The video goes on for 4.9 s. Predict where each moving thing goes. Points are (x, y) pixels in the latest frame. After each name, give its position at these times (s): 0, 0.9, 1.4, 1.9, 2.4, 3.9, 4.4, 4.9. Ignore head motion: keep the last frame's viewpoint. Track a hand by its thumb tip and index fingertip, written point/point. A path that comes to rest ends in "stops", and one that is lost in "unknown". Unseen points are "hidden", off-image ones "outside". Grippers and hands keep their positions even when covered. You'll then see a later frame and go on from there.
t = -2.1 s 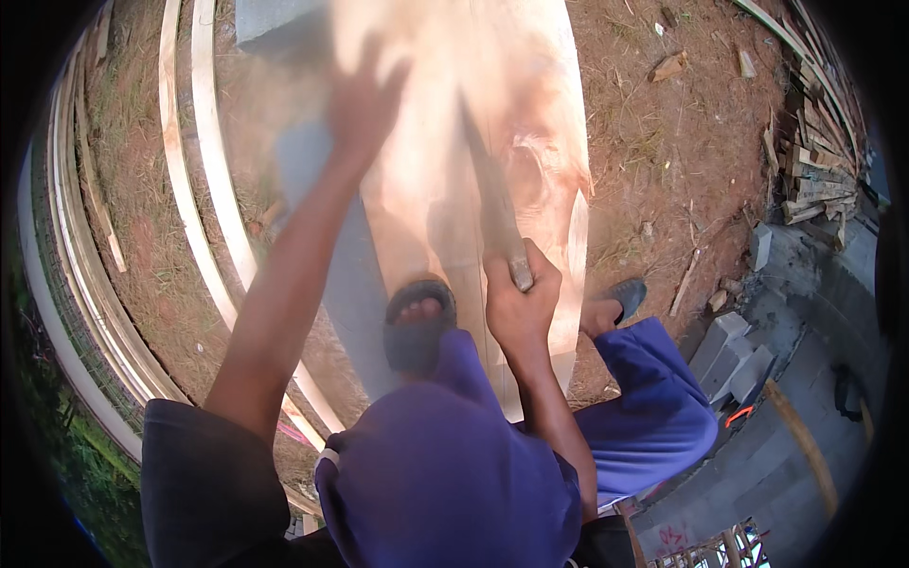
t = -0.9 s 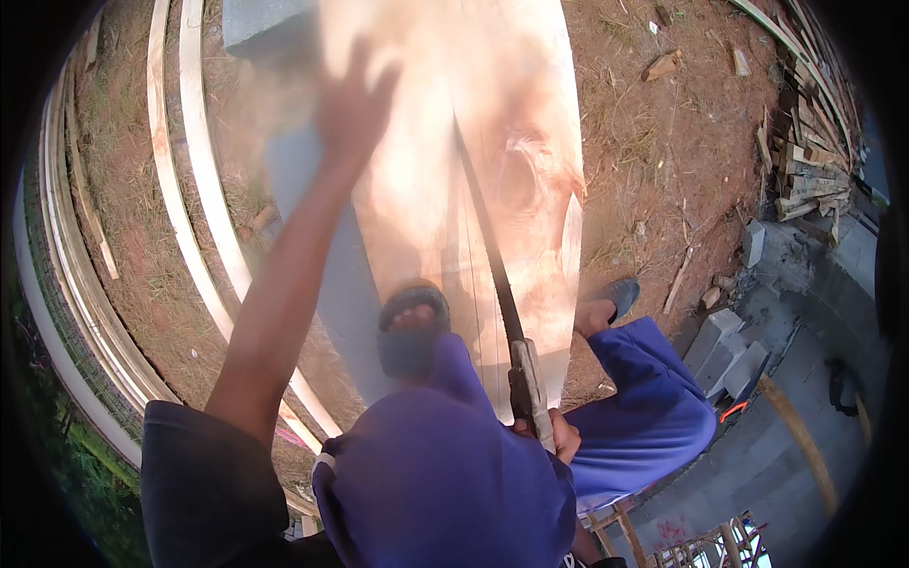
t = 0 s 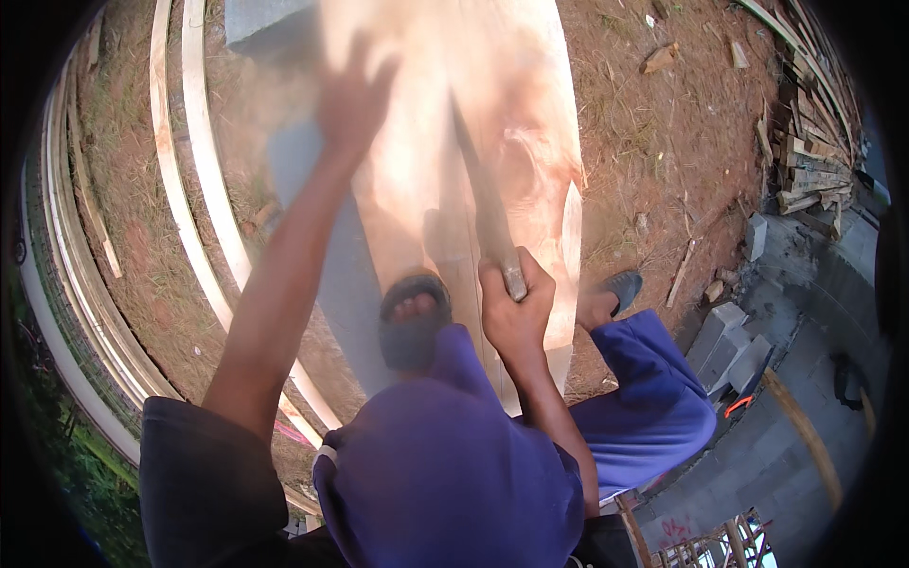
hand saw with wooden handle: (489, 213) (481, 205) (485, 217) (486, 228) (493, 253) (510, 316) (520, 322) (470, 204)
left hand: (399, 63)/(359, 36) (397, 60)/(358, 32) (398, 59)/(358, 31) (397, 60)/(359, 32) (393, 61)/(355, 33) (390, 58)/(353, 31) (392, 60)/(356, 31) (363, 76)/(334, 48)
right hand: (487, 266)/(497, 289) (487, 265)/(495, 286) (485, 279)/(493, 298) (492, 298)/(497, 315) (496, 333)/(507, 353) (516, 414)/(523, 428) (523, 414)/(531, 428) (467, 252)/(472, 252)

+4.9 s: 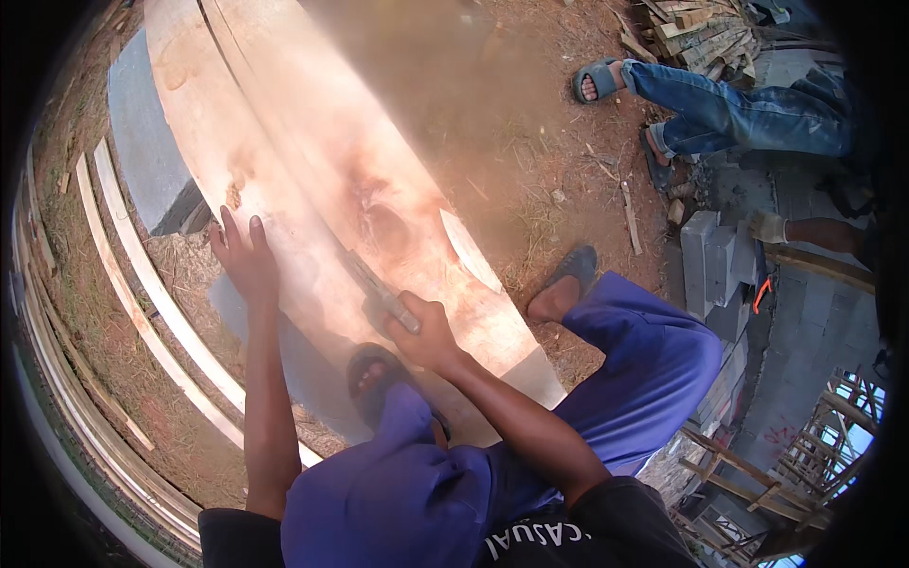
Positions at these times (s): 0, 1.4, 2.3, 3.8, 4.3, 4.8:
hand saw with wooden handle: (366, 278) (342, 290) (342, 290) (382, 275) (377, 278) (453, 398)
wide wooden board: (324, 234) (365, 229) (404, 266) (361, 246) stops
left hand: (252, 220)/(224, 207) (288, 323)/(253, 303) (334, 328)/(290, 306) (323, 286)/(292, 265) (331, 283)/(294, 262) (341, 290)/(296, 270)
right hand: (387, 317)/(393, 314) (477, 298)/(480, 321) (476, 317)/(481, 318) (396, 314)/(400, 305) (387, 307)/(401, 320) (528, 454)/(527, 463)

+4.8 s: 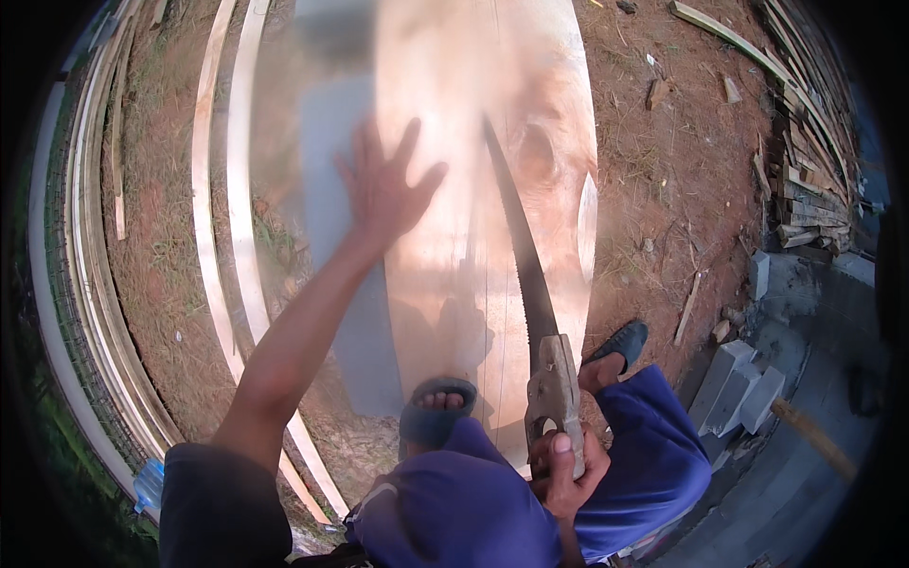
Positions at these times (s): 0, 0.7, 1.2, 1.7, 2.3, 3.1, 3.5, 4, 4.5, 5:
hand saw with wooden handle: (538, 305) (525, 275) (532, 304) (527, 313) (520, 296) (508, 201) (514, 169) (516, 191) (512, 254) (518, 290)
right hand: (561, 431)/(545, 447) (561, 380)/(541, 418) (525, 408)/(525, 421) (523, 408)/(525, 424) (523, 405)/(524, 419) (508, 252)/(508, 269) (498, 220)/(500, 237) (516, 257)/(515, 275) (521, 324)/(519, 339) (527, 376)/(527, 387)

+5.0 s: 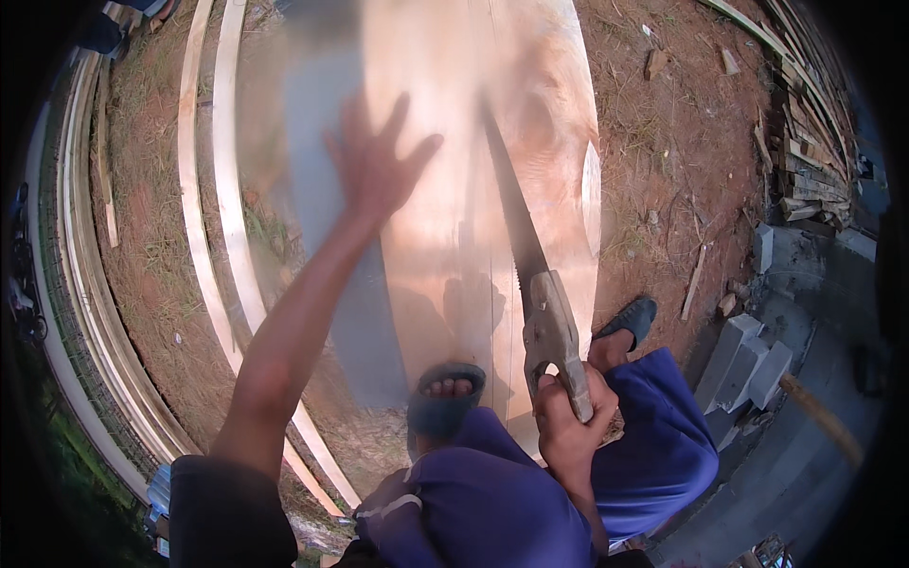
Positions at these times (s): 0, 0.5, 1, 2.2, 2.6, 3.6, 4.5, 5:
hand saw with wooden handle: (531, 267) (543, 295) (546, 295) (516, 275) (521, 290) (507, 245) (518, 143) (519, 161)
right hand: (543, 360)/(543, 373) (545, 391)/(545, 401) (546, 387)/(545, 397) (521, 338)/(521, 353) (525, 397)/(527, 414) (511, 335)/(512, 351) (506, 210)/(511, 234) (512, 229)/(512, 247)

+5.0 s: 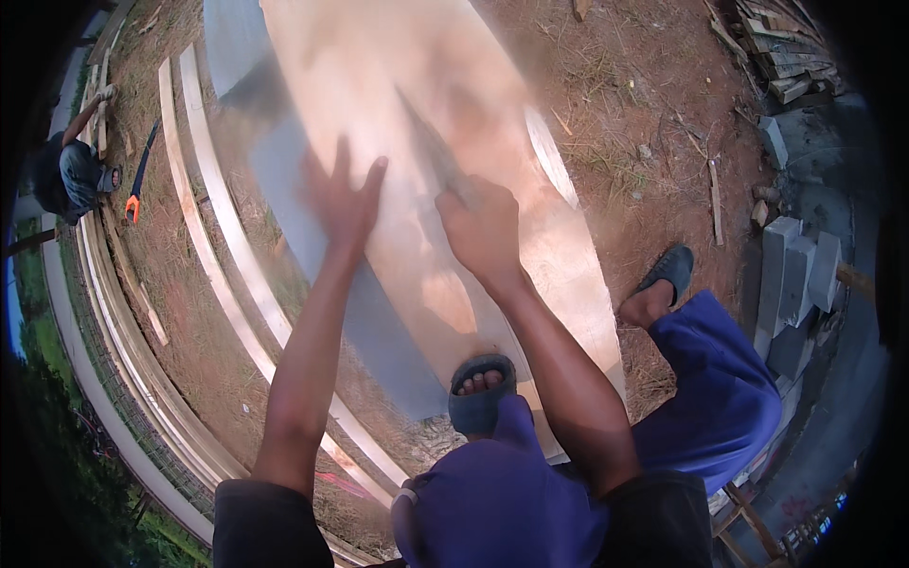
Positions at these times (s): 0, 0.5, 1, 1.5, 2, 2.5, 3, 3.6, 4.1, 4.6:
hand saw with wooden handle: (439, 156) (457, 185) (462, 225) (475, 251) (489, 262) (512, 289) (514, 303) (507, 288) (505, 294) (514, 300)
right hand: (456, 218)/(467, 234) (468, 244)/(478, 261) (482, 282)/(488, 301) (504, 320)/(507, 331) (521, 341)/(525, 352) (537, 368)/(543, 383) (540, 383)/(545, 395) (534, 377)/(537, 390) (526, 370)/(531, 384) (534, 385)/(538, 397)

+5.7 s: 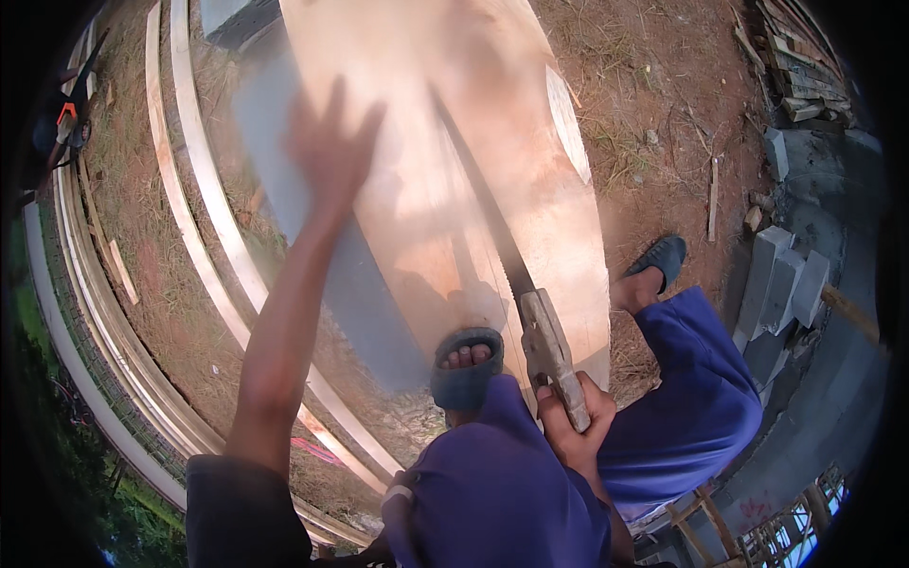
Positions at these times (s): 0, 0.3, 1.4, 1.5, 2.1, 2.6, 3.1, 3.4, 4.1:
hand saw with wooden handle: (518, 277) (488, 185) (500, 248) (530, 303) (523, 275) (527, 275) (538, 278) (549, 285) (520, 312)
right hand: (536, 368)/(539, 385) (494, 244)/(500, 262) (519, 320)/(522, 338) (547, 398)/(551, 413) (544, 374)/(545, 387) (545, 364)/(547, 375) (560, 401)/(570, 418) (567, 415)/(580, 430) (562, 434)/(577, 437)

